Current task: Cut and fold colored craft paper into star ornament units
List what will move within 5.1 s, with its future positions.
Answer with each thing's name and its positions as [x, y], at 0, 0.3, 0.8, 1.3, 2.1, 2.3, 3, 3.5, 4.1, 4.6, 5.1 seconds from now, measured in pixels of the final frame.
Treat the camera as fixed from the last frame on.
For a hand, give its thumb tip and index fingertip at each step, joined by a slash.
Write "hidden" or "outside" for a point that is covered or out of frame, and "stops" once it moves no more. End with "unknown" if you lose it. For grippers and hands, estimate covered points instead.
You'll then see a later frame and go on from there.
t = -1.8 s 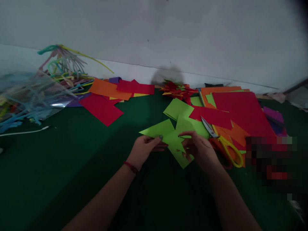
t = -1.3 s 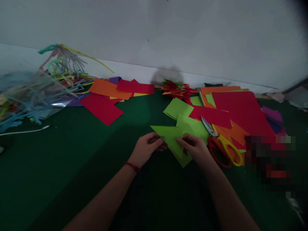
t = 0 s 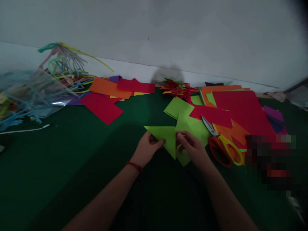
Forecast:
folded lime-green paper piece: [166, 137] [167, 144] [166, 144] stops
left hand: [166, 140]/[163, 131] [163, 141]/[160, 130] [153, 140]/[164, 134] [160, 149]/[164, 148] [160, 141]/[161, 142] [160, 141]/[162, 141] [162, 141]/[164, 138] [162, 142]/[164, 140] [155, 146]/[165, 140] [160, 147]/[165, 141] [159, 144]/[162, 135]
right hand: [180, 136]/[175, 134] [183, 139]/[177, 129] [175, 145]/[169, 145] [173, 149]/[170, 147] [170, 142]/[171, 144] [171, 142]/[171, 144] [170, 142]/[172, 143] [169, 143]/[171, 143] [176, 146]/[172, 142] [170, 145]/[172, 142] [170, 146]/[171, 142]

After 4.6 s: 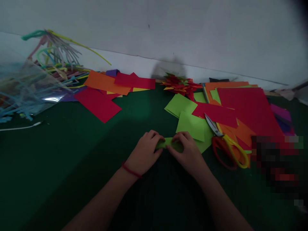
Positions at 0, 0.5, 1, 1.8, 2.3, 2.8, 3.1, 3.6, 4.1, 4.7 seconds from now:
folded lime-green paper piece: [165, 142] [165, 143] [165, 134] [164, 139] [164, 138] [164, 135] [165, 135] [171, 136] [170, 144] [164, 148]
left hand: [160, 148]/[166, 142] [159, 144]/[162, 135] [160, 138]/[159, 139] [163, 138]/[162, 136] [165, 139]/[166, 134] [165, 137]/[168, 136] [164, 137]/[167, 136] [159, 136]/[157, 125] [166, 154]/[170, 155] [160, 159]/[163, 154]
right hand: [171, 146]/[173, 143] [170, 146]/[172, 142] [182, 134]/[186, 127] [178, 140]/[175, 134] [176, 146]/[170, 143] [176, 143]/[175, 142] [187, 136]/[179, 134] [180, 136]/[180, 135] [174, 140]/[172, 132] [171, 160]/[167, 152]

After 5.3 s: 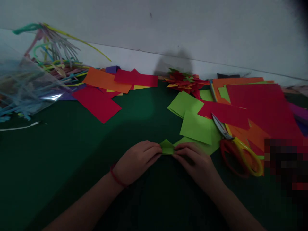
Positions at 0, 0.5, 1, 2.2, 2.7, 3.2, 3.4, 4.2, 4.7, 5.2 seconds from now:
folded lime-green paper piece: [167, 148] [166, 146] [166, 147] [168, 147] [167, 148] [167, 147] [166, 149] [167, 152] [167, 158] [173, 154]
left hand: [160, 155]/[164, 153] [159, 150]/[161, 146] [157, 149]/[161, 147] [163, 153]/[163, 150] [153, 153]/[163, 147] [156, 162]/[166, 154] [157, 164]/[166, 154] [161, 149]/[151, 130] [161, 152]/[153, 128] [168, 161]/[171, 144]
right hand: [177, 156]/[175, 156] [174, 151]/[177, 150] [175, 151]/[177, 150] [173, 152]/[174, 145] [182, 153]/[176, 146] [182, 152]/[176, 145] [176, 153]/[175, 148] [178, 157]/[176, 152] [181, 162]/[173, 161] [184, 157]/[177, 154]

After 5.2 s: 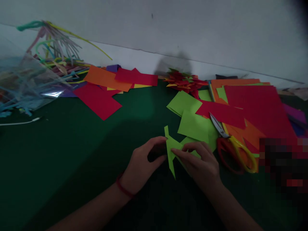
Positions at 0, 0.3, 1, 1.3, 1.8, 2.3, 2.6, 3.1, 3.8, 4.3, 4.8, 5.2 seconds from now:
folded lime-green paper piece: [171, 150] [168, 150] [177, 156] [177, 154] [173, 148] [171, 145] [173, 136] [172, 130] [164, 131] [164, 127] [179, 133] [177, 138]
left hand: [166, 157]/[169, 140] [161, 153]/[168, 149] [167, 162]/[177, 159] [167, 160]/[175, 161] [167, 153]/[166, 145] [165, 152]/[165, 146] [169, 145]/[167, 141] [166, 132]/[168, 131] [166, 133]/[163, 128] [163, 129]/[157, 126] [174, 146]/[176, 141] [174, 148]/[176, 141]
right hand: [182, 153]/[174, 149] [182, 153]/[177, 145] [180, 148]/[180, 146] [180, 148]/[181, 147] [178, 148]/[178, 149] [176, 150]/[174, 145] [182, 141]/[179, 140] [180, 134]/[179, 124] [177, 138]/[183, 119] [177, 136]/[175, 131] [188, 129]/[189, 130] [187, 130]/[184, 133]

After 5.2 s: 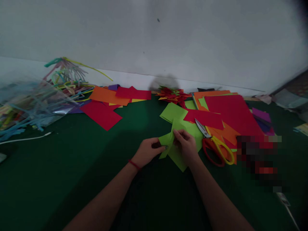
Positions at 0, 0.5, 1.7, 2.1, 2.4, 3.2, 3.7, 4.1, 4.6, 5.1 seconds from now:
folded lime-green paper piece: [168, 140] [168, 138] [160, 141] [161, 141] [160, 138] [162, 135] [163, 135] [167, 131] stops
left hand: [167, 148]/[168, 142] [167, 148]/[168, 147] [158, 135]/[159, 136] [162, 139]/[161, 138] [162, 138]/[160, 138] [165, 141]/[164, 136] [165, 141]/[163, 135] [167, 143]/[167, 138] [164, 139]/[165, 139] [164, 139]/[164, 138]
right hand: [176, 132]/[174, 135] [179, 130]/[176, 127] [168, 145]/[163, 143] [168, 147]/[164, 144] [166, 143]/[167, 143] [168, 139]/[172, 136] [167, 139]/[168, 140] [171, 136]/[173, 138] [171, 136]/[173, 137] [169, 137]/[173, 138]

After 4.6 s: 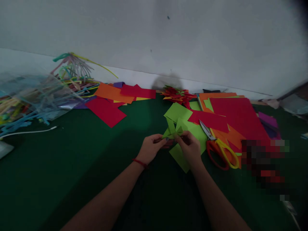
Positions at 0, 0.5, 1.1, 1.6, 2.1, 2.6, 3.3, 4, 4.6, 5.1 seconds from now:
folded lime-green paper piece: [172, 132] [171, 132] [171, 132] [169, 131] [171, 131] [176, 130] [173, 130] [166, 134] stops
left hand: [169, 139]/[170, 139] [169, 139]/[168, 138] [169, 138]/[167, 138] [169, 140]/[169, 138] [170, 137]/[169, 138] [166, 135]/[169, 139] [166, 135]/[165, 139] [171, 140]/[170, 142] [169, 139]/[169, 142] [171, 142]/[170, 145]
right hand: [176, 136]/[178, 137] [174, 137]/[177, 139] [173, 137]/[176, 139] [172, 138]/[174, 139] [172, 138]/[176, 140] [176, 135]/[178, 138] [175, 136]/[176, 139] [170, 139]/[174, 143] [171, 139]/[172, 146] [170, 140]/[172, 147]

